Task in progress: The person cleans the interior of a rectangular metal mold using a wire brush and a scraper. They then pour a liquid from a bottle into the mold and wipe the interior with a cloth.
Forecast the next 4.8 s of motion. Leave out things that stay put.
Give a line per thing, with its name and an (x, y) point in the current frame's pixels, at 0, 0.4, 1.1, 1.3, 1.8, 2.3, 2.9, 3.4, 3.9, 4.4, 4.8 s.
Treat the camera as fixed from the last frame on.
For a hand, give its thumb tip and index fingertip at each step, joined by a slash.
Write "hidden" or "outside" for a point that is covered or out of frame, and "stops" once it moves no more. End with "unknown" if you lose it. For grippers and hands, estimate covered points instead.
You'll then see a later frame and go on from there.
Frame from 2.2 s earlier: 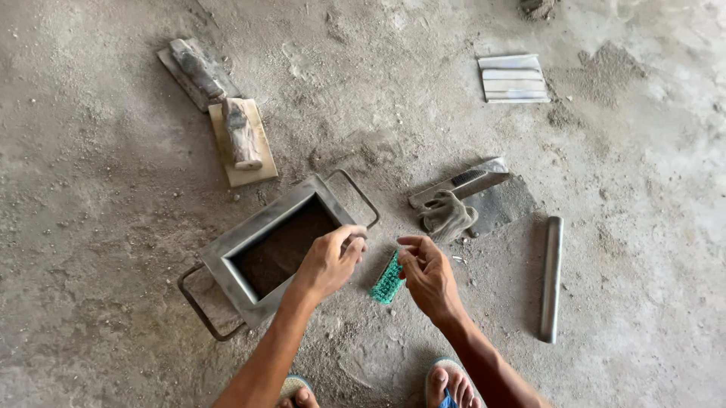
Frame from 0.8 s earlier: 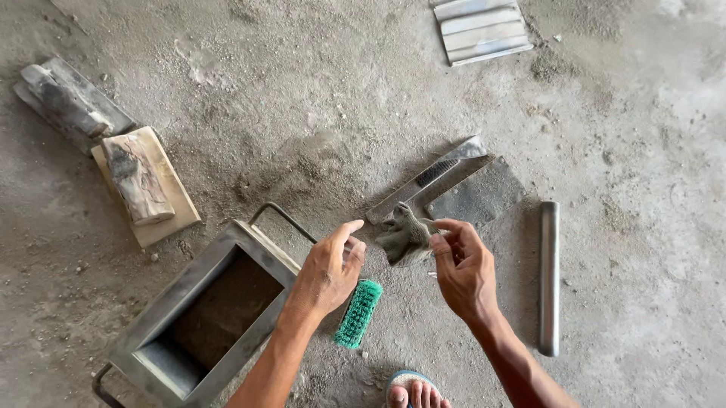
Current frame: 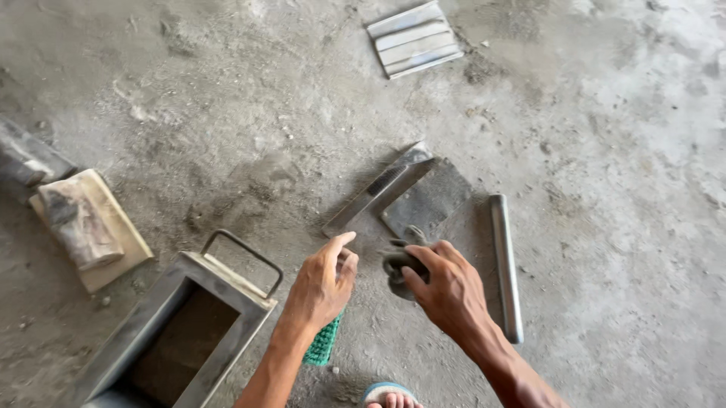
light wooden hand float: (91, 229) (91, 229) (91, 229) (91, 229) (91, 229) (91, 229) (93, 220) (136, 206) (302, 177) stops
gray work glove: (405, 267) (445, 266) (454, 266) stops
left hand: (355, 256)/(355, 232) (412, 262)/(413, 239) (349, 283)/(350, 259) (309, 302)/(312, 274) (144, 375)/(164, 327) (84, 401)/(98, 359) (74, 256)/(47, 257) (122, 213)/(86, 221) (284, 169)/(238, 159) (287, 164)/(281, 152) (252, 206)/(252, 194)
right hand: (403, 267)/(407, 247) (446, 274)/(461, 249) (378, 265)/(406, 294) (338, 294)/(330, 262) (208, 358)/(211, 320) (162, 366)/(172, 325) (103, 230)/(101, 211) (176, 185)/(175, 173) (306, 176)/(309, 164) (324, 180)/(323, 172) (301, 209)/(302, 198)

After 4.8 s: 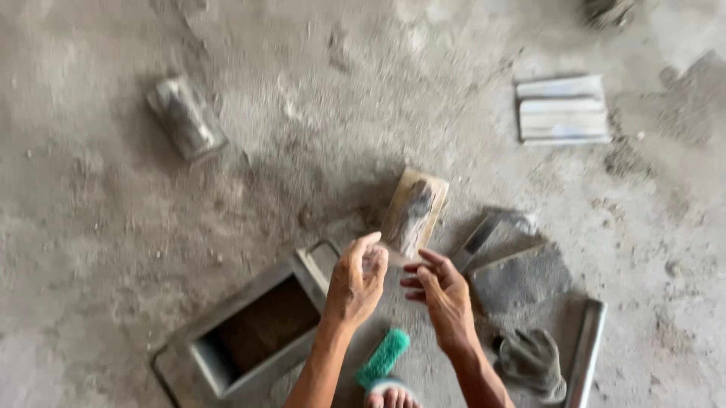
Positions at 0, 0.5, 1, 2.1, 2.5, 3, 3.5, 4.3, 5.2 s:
rectangular metal mold with handles: (252, 329) (252, 329) (252, 329) (252, 329) (252, 329) (258, 328) (221, 311) (226, 300) (216, 309)
wire brush: (474, 241) (474, 241) (474, 241) (454, 266) (418, 247) (353, 229) (337, 198) (232, 345) (259, 319)
left hand: (384, 253)/(381, 235) (405, 313)/(404, 302) (445, 301)/(429, 280) (444, 315)/(429, 307) (344, 303)/(342, 291) (145, 377)/(158, 382) (86, 384)/(120, 405) (94, 389)/(121, 406) (82, 369)/(116, 396)
right hand: (422, 267)/(419, 251) (438, 329)/(433, 312) (467, 288)/(465, 283) (460, 288)/(450, 278) (414, 285)/(417, 302) (324, 266)/(322, 271) (300, 252)/(297, 240) (226, 395)/(225, 371) (248, 356)/(255, 337)

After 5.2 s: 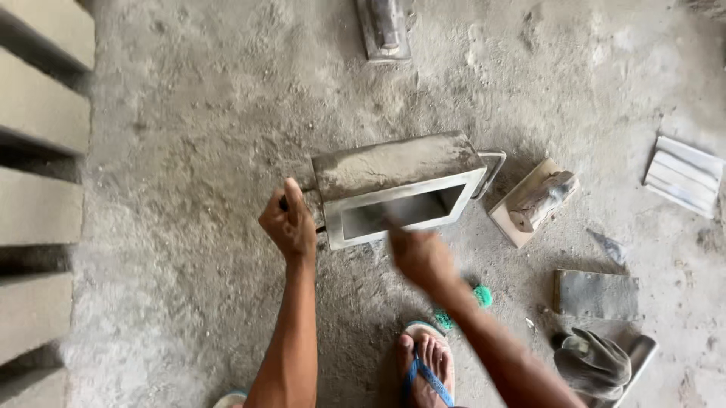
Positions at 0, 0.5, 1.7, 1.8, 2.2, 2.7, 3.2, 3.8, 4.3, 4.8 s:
rectangular metal mold with handles: (397, 189) (401, 189) (398, 191) (398, 190) (404, 189) (399, 195) (403, 192) (427, 157) (426, 161) (438, 164)
wire brush: (389, 222) (363, 223) (383, 239) (438, 217) (354, 222) (414, 220) (438, 227) (443, 199) (433, 190) (449, 195)
left hand: (288, 179)/(300, 218) (293, 183)/(306, 217) (292, 180)/(303, 213) (293, 179)/(302, 214) (296, 180)/(307, 215) (288, 185)/(302, 217) (302, 184)/(313, 214) (380, 101)/(374, 118) (376, 108)/(367, 132) (393, 128)/(381, 157)
right hand: (414, 240)/(419, 228) (371, 248)/(364, 233) (398, 274)/(393, 249) (441, 246)/(437, 226) (352, 227)/(348, 217) (419, 238)/(412, 226) (447, 270)/(441, 243) (466, 234)/(447, 218) (447, 216)/(431, 201) (461, 215)/(448, 195)

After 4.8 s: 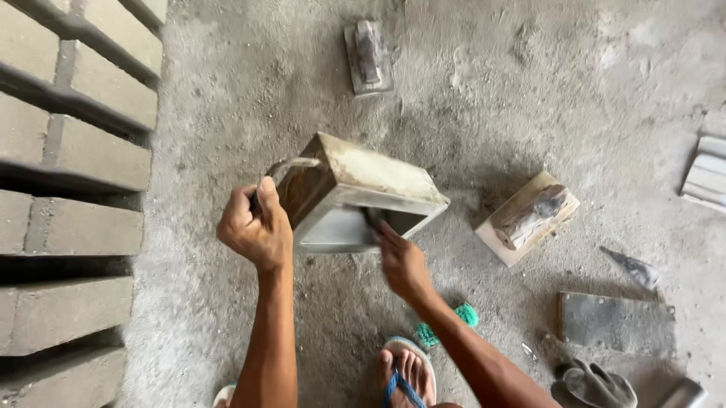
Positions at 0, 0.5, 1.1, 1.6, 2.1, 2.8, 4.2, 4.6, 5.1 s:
rectangular metal mold with handles: (361, 195) (374, 186) (391, 188) (388, 190) (387, 191) (395, 189) (340, 199) (352, 194) (351, 181)
wire brush: (375, 222) (389, 224) (398, 228) (373, 228) (389, 222) (352, 240) (361, 229) (347, 237) (370, 236)
left hand: (263, 177)/(269, 197) (305, 152)/(293, 173) (333, 149)/(314, 161) (324, 155)/(309, 174) (307, 162)/(300, 175) (340, 157)/(318, 173) (330, 180)/(317, 177) (320, 175)/(318, 168) (326, 160)/(316, 158)
right hand: (384, 240)/(378, 222) (398, 264)/(392, 242) (417, 272)/(412, 250) (368, 248)/(362, 223) (395, 243)/(392, 223) (359, 265)/(355, 231) (369, 263)/(360, 245) (360, 262)/(355, 242) (386, 285)/(380, 263)

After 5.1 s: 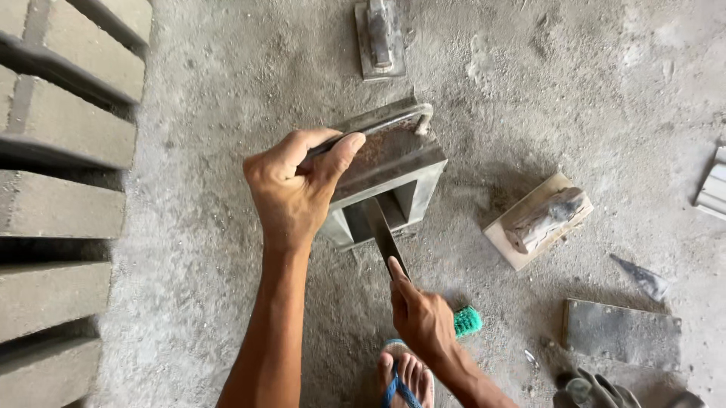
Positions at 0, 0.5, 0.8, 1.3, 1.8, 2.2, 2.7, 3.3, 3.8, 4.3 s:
rectangular metal mold with handles: (383, 170) (387, 174) (385, 169) (381, 173) (385, 178) (377, 182) (342, 204) (375, 234) (389, 227) (384, 212)
wire brush: (382, 232) (355, 221) (356, 217) (401, 223) (376, 222) (401, 219) (375, 247) (444, 255) (405, 265) (374, 266)
left hand: (357, 142)/(343, 140) (366, 142)/(348, 135) (359, 135)/(340, 131) (356, 140)/(347, 136) (369, 150)/(350, 142) (357, 155)/(343, 145) (304, 173)/(304, 167) (495, 194)/(498, 187) (288, 249)/(317, 264) (268, 230)/(292, 253)
right hand: (397, 286)/(392, 262) (363, 231)/(356, 208) (360, 226)/(355, 206) (416, 272)/(413, 245) (378, 241)/(368, 243) (416, 257)/(409, 237) (396, 300)/(386, 275) (445, 277)/(445, 249) (399, 297)/(396, 268) (376, 301)/(368, 266)

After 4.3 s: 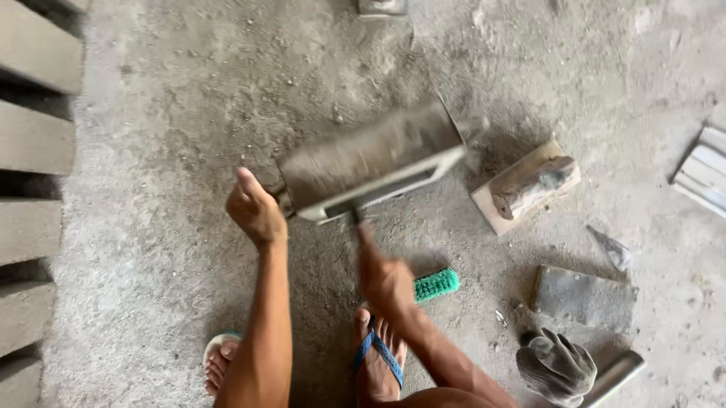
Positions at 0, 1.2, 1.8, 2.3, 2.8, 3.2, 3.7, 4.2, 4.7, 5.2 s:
rectangular metal mold with handles: (372, 161) (361, 143) (368, 147) (377, 143) (373, 153) (371, 152) (372, 148) (370, 151) (376, 90) (371, 85)
wire brush: (358, 218) (317, 189) (329, 193) (333, 198) (325, 194) (352, 206) (369, 185) (416, 167) (382, 166) (376, 142)
left hand: (242, 172)/(269, 200) (245, 147)/(263, 179) (252, 150)/(270, 181) (253, 148)/(277, 180) (252, 159)/(273, 188) (251, 155)/(271, 187) (252, 153)/(275, 183) (254, 159)/(275, 194) (318, 24)/(269, 74) (314, 59)/(284, 92)
right hand: (358, 254)/(353, 217) (321, 203)/(323, 180) (337, 223)/(334, 204) (337, 229)/(338, 211) (327, 206)/(329, 188) (417, 226)/(410, 190) (385, 211)/(386, 205) (400, 180)/(409, 166) (389, 224)/(386, 197) (383, 174)/(376, 151)

